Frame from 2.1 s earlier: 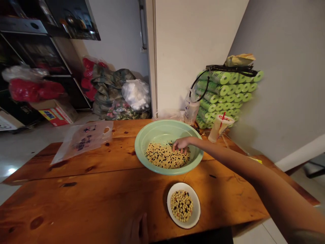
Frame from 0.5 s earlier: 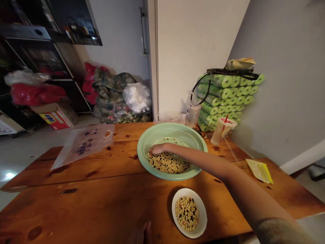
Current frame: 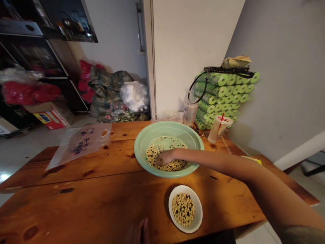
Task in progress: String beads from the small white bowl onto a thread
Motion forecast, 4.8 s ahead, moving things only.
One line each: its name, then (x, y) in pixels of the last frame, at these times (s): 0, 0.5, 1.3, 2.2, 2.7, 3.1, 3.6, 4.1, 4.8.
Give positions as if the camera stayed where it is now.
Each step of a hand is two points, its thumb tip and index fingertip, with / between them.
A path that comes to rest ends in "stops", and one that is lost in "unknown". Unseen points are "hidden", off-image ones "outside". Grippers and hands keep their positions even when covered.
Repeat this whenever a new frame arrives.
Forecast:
right hand: (156, 167)/(157, 166) (170, 174)/(173, 173) (169, 168)/(170, 166) (169, 155)/(170, 154) (173, 156)/(172, 155) (169, 149)/(170, 150) (188, 134)/(194, 141) (208, 190)/(212, 192) (196, 192)/(195, 200)

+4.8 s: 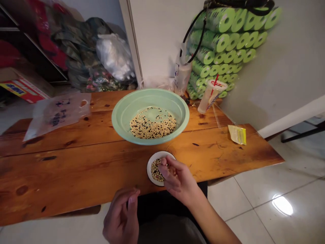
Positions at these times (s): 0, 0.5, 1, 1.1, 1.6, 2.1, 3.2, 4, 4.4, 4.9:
handful of yellow and black beads: hidden (170, 169) (165, 165) (164, 165) (163, 163) (162, 165) (166, 176) (165, 175) (164, 176) (168, 166)
left hand: (134, 195)/(137, 195) (134, 189)/(139, 189) (135, 188)/(139, 187) (135, 188)/(138, 187) (134, 188)/(137, 187) (139, 191)/(143, 189) (159, 194)/(161, 199) (160, 194)/(162, 197) (159, 186)/(161, 187) (156, 169)/(158, 170)
right hand: (167, 157)/(164, 164) (162, 157)/(154, 157) (159, 162)/(149, 151) (156, 162)/(149, 151) (156, 154)/(147, 148) (157, 152)/(146, 148) (166, 158)/(155, 157) (167, 158)/(155, 158) (163, 159)/(156, 160) (166, 153)/(164, 154)

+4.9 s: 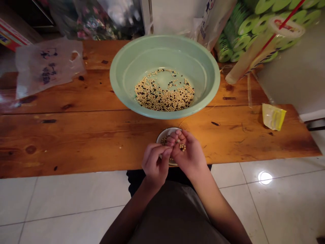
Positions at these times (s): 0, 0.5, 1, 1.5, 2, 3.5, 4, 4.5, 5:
thin beading thread: (171, 147) (166, 139) (174, 136) (193, 141) (184, 140) (191, 148) (185, 148) (187, 149) (197, 144)
left hand: (168, 149)/(171, 151) (162, 145)/(165, 148) (17, 162)/(20, 139) unknown
right hand: (180, 130)/(179, 132) (172, 135)/(170, 138) (177, 134)/(179, 141) (196, 144)/(196, 145) (186, 146)/(186, 142) (194, 151)/(194, 147) (187, 150)/(189, 146) (190, 151)/(191, 148) (202, 149)/(197, 146)

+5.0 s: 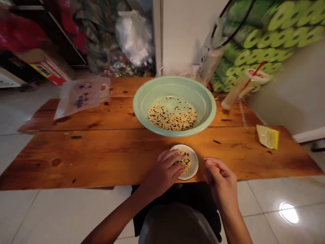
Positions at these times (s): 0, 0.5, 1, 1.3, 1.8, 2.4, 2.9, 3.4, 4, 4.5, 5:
thin beading thread: (203, 159) (189, 170) (213, 155) (202, 162) (182, 175) (203, 163) (183, 160) (183, 163) (183, 167) (193, 166) hidden
left hand: (180, 170)/(185, 170) (150, 166)/(167, 154) (174, 173)/(169, 186) (176, 183)/(166, 194) (174, 177)/(178, 161) (106, 177)/(131, 153) (103, 163)/(129, 148) (150, 173)/(190, 170) (175, 176)/(167, 160) (145, 176)/(148, 159) (183, 182)/(184, 187)
right hand: (207, 163)/(203, 161) (194, 170)/(187, 169) (213, 160)/(206, 159) (172, 196)/(171, 204) (186, 174)/(181, 180) (209, 162)/(204, 165) (186, 160)/(183, 166) (186, 169)/(182, 174) (186, 166)/(183, 176) (197, 164)/(192, 170) (176, 180)/(174, 184)

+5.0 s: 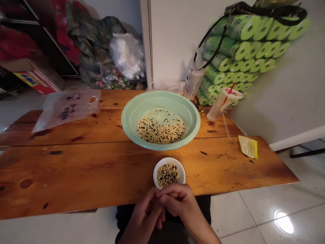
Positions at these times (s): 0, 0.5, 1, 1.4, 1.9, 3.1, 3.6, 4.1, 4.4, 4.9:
left hand: (167, 199)/(170, 204) (136, 183)/(137, 195) unknown
right hand: (159, 197)/(157, 202) (138, 234)/(132, 243) (160, 192)/(158, 205) (185, 173)/(186, 184) (200, 171)/(197, 162) unknown

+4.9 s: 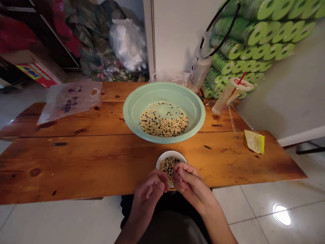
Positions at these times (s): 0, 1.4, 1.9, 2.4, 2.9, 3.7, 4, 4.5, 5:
thin beading thread: hidden (170, 181) (173, 174) (177, 171) (171, 177) hidden hidden hidden (183, 190)
left hand: (163, 181)/(162, 197) (170, 184)/(168, 197) (171, 177)/(172, 182) (172, 177)/(175, 174) (166, 176)/(167, 185) (168, 162)/(167, 171) (173, 171)/(173, 180) (172, 188)/(175, 191) (173, 190)/(182, 194)
right hand: (178, 169)/(174, 171) (174, 178)/(170, 177) (174, 170)/(173, 174) (178, 169)/(177, 171) (176, 174)/(173, 180) (184, 159)/(185, 165) (178, 159)/(179, 165) (186, 181)/(184, 179) (190, 187)/(186, 183)

